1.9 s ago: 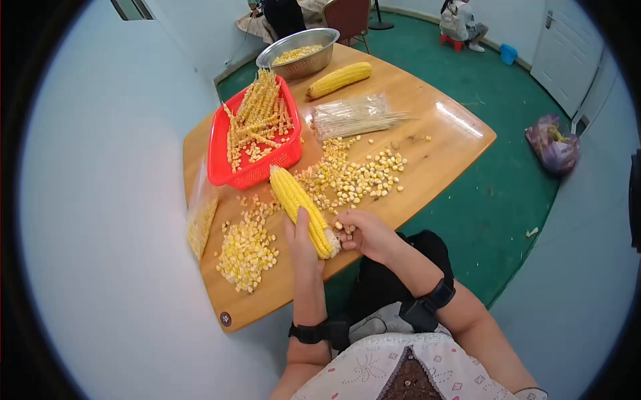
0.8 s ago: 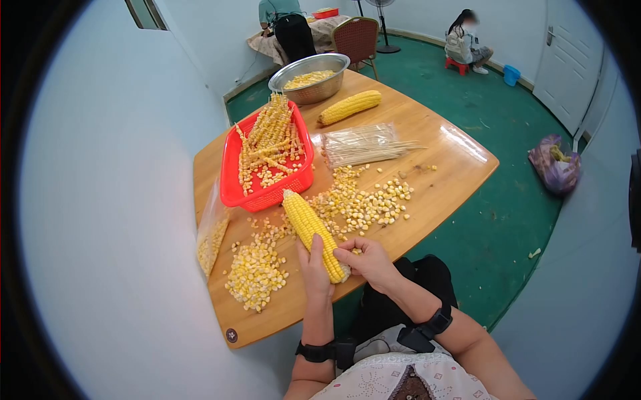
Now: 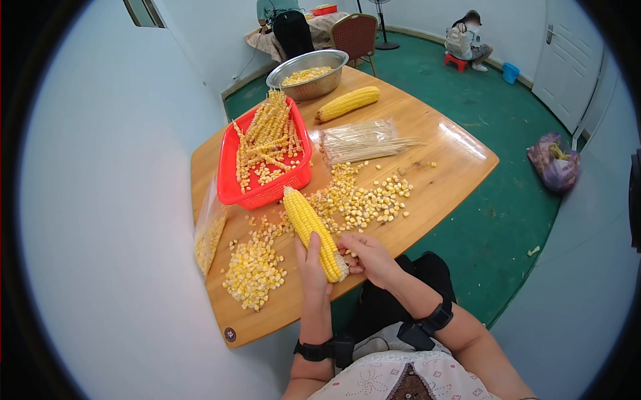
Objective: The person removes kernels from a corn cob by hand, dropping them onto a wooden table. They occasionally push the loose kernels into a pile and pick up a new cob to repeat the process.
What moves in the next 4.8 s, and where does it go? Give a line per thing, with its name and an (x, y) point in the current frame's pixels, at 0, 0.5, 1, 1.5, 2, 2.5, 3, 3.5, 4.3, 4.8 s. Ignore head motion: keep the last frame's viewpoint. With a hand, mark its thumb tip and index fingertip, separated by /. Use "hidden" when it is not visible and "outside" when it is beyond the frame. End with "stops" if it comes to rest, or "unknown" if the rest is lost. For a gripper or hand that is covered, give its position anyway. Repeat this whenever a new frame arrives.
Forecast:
partly shelled yellow corn cob: (314, 234) (313, 235) (313, 236) (310, 234) (306, 220) (310, 216) (306, 216) (302, 219) (307, 237) (314, 234)
left hand: (311, 234)/(316, 227) (309, 233)/(312, 225) (308, 234)/(313, 228) (312, 234)/(308, 224) (328, 236)/(328, 233) (344, 252)/(336, 231) (330, 246)/(334, 228) (323, 235)/(330, 234) (305, 237)/(305, 229) (309, 235)/(314, 228)
right hand: (341, 240)/(339, 246) (338, 245)/(336, 251) (354, 228)/(343, 240) (334, 203)/(326, 198) (247, 256)/(245, 254) (236, 256)/(235, 253) (237, 256)/(238, 254) (225, 256)/(233, 257) (299, 208)/(297, 208) (334, 246)/(332, 239)

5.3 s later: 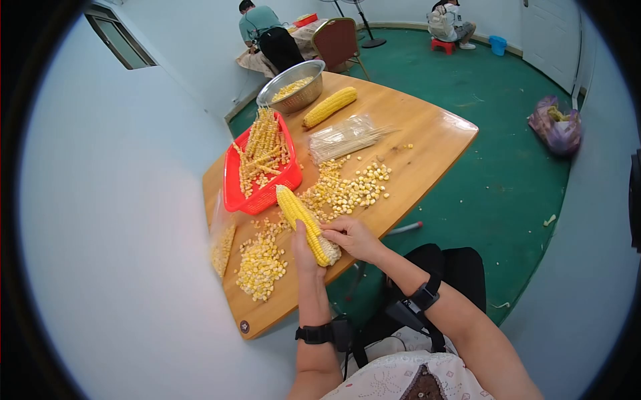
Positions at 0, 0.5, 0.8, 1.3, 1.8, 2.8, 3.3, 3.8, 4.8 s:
right hand: (325, 231)/(323, 231) (319, 225)/(325, 232) (322, 229)/(323, 232) (327, 214)/(326, 226) (317, 227)/(318, 231) (319, 229)/(320, 232) (319, 216)/(317, 225) (314, 228)/(315, 229) (315, 229)/(311, 230)

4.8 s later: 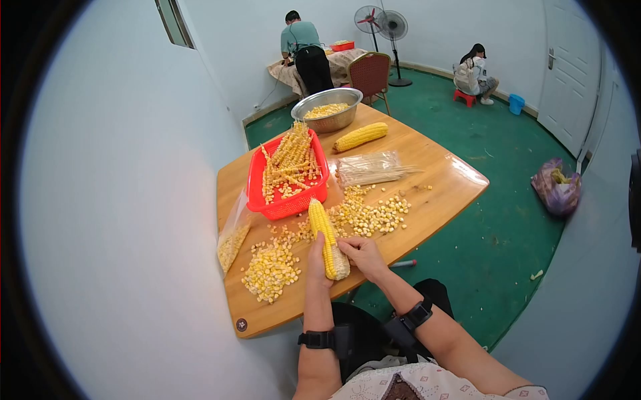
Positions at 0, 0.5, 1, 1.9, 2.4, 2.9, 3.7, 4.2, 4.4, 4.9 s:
right hand: (341, 243)/(335, 243) (337, 241)/(341, 246) (339, 243)/(339, 246) (339, 240)/(340, 244) (345, 235)/(345, 240) (342, 240)/(341, 244) (339, 237)/(342, 241) (343, 239)/(342, 243) (349, 232)/(347, 239) (340, 237)/(341, 242)

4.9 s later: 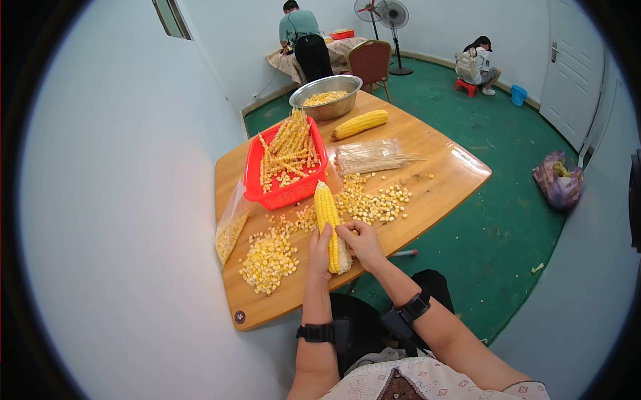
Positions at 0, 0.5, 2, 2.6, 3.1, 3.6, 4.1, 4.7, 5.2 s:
partly shelled yellow corn cob: (332, 228) (331, 228) (325, 231) (328, 242) (309, 218) (301, 230) (308, 241) stops
left hand: (326, 224)/(333, 222) (321, 225)/(335, 224) (316, 225)/(333, 223) (311, 231)/(325, 225) (310, 231)/(322, 223) (299, 233)/(316, 225) (300, 238)/(310, 231) (311, 235)/(313, 230) (308, 238)/(311, 234)
right hand: (339, 227)/(340, 231) (344, 225)/(342, 233) (346, 220)/(347, 224) (281, 199)/(282, 206) (249, 243)/(253, 245) (246, 243)/(249, 243) (327, 221)/(325, 227) (334, 222)/(329, 227) (335, 221)/(331, 226)

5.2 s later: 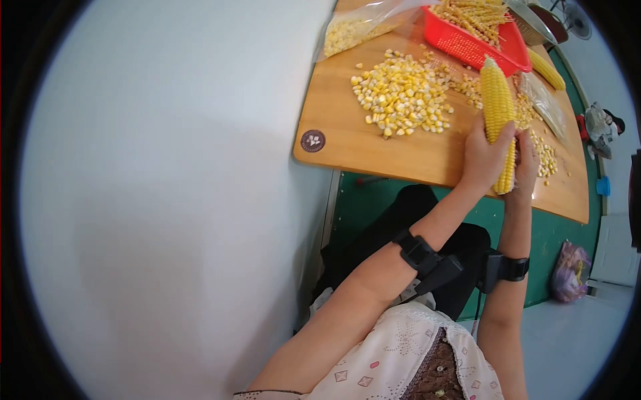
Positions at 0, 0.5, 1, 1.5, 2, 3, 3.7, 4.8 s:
partly shelled yellow corn cob: (500, 122) (506, 127) (507, 128) (511, 133) (511, 131) (513, 135) stops
left hand: (509, 124)/(502, 119) (505, 114)/(506, 120) (506, 112)/(510, 118) (514, 116)/(514, 123) (513, 116)/(512, 121) (515, 117)/(515, 125) (516, 120)/(512, 126) (518, 120)/(521, 132)
right hand: (525, 133)/(512, 130) (530, 137)/(517, 137) (523, 136)/(514, 129) (534, 130)/(518, 130) (525, 133)/(515, 127) (528, 133)/(519, 132) (526, 130)/(516, 133) (533, 137)/(524, 136)

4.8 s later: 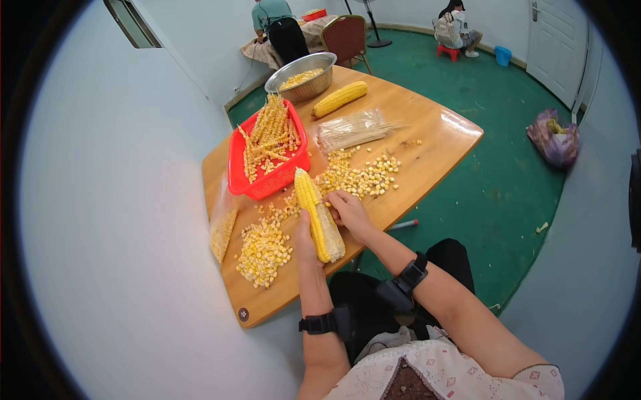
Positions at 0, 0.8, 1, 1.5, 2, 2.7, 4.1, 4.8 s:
partly shelled yellow corn cob: (319, 215) (319, 215) (319, 215) (293, 229) (245, 278) (262, 275) (442, 269) (441, 278)
left hand: (303, 210)/(320, 205) (301, 210)/(320, 206) (304, 209)/(326, 205) (279, 232)/(292, 226) (227, 281)/(241, 267) (245, 278)/(260, 266) (440, 257)/(447, 264) (440, 266)/(449, 274)
right hand: (329, 196)/(325, 204) (326, 199)/(324, 204) (332, 190)/(326, 202) (310, 202)/(310, 205) (248, 210)/(246, 228) (265, 205)/(258, 220) (453, 259)/(444, 261) (454, 272)/(446, 269)

